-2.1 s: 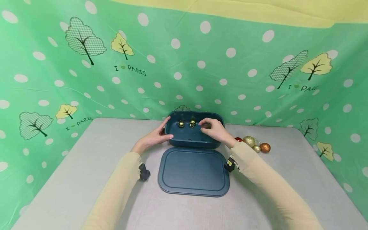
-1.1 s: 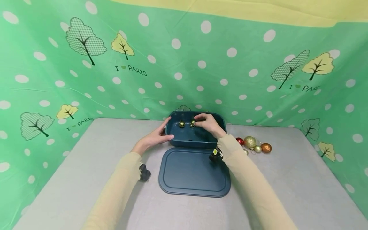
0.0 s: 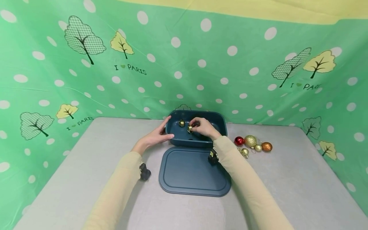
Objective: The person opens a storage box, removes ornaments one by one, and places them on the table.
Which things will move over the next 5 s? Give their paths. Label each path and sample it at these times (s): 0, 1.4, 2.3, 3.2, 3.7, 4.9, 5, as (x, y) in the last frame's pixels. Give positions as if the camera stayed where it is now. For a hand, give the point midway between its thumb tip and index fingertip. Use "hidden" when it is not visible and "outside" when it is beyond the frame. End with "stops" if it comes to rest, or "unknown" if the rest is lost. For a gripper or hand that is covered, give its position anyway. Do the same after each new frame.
small shiny gold ball ornament: (190, 128) (189, 127) (193, 132) (208, 138) (223, 142) (253, 149) (253, 149)
right hand: (188, 127) (186, 127) (190, 132) (207, 138) (222, 142) (252, 149) (253, 150)

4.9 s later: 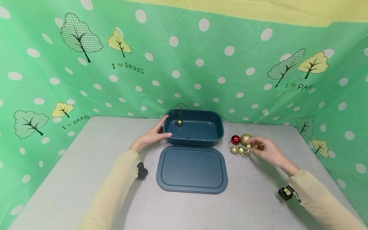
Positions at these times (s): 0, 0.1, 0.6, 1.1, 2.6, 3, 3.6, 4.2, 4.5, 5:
right hand: (248, 148) (249, 149) (250, 150) (247, 148) (199, 133) (196, 137) (180, 136) (177, 138) (178, 137) (178, 133)

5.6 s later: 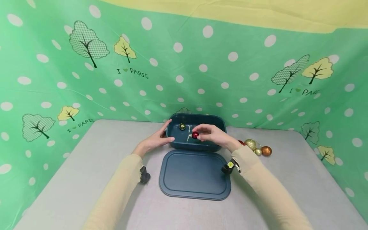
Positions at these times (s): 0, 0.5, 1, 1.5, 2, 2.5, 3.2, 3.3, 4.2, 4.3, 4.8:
small red ball ornament: (195, 135) (209, 138) (229, 144) (250, 149) (261, 156) (263, 159) (261, 161) stops
right hand: (192, 135) (207, 137) (228, 145) (248, 150) (260, 156) (263, 161) (260, 163) (261, 163) (248, 152) (244, 152) (223, 142)

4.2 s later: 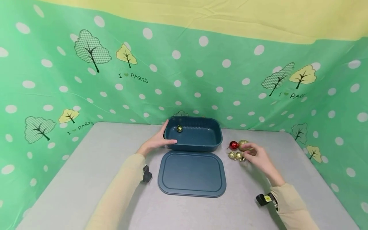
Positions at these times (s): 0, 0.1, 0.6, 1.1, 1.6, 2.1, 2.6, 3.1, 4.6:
right hand: (241, 152) (238, 151) (219, 142) (207, 137) (195, 135) (187, 131) (181, 127) (177, 128) (173, 135)

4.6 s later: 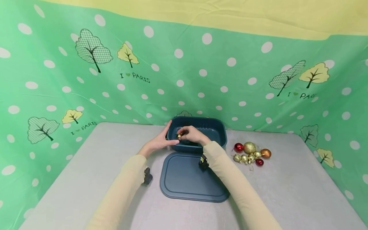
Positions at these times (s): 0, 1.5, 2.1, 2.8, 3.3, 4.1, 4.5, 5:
small shiny gold ball ornament: (179, 136) (186, 133) (197, 138) (213, 137) (225, 141) (249, 154) (261, 156) (267, 160)
right hand: (176, 136) (184, 133) (195, 138) (212, 137) (225, 141) (250, 153) (262, 157) (269, 161)

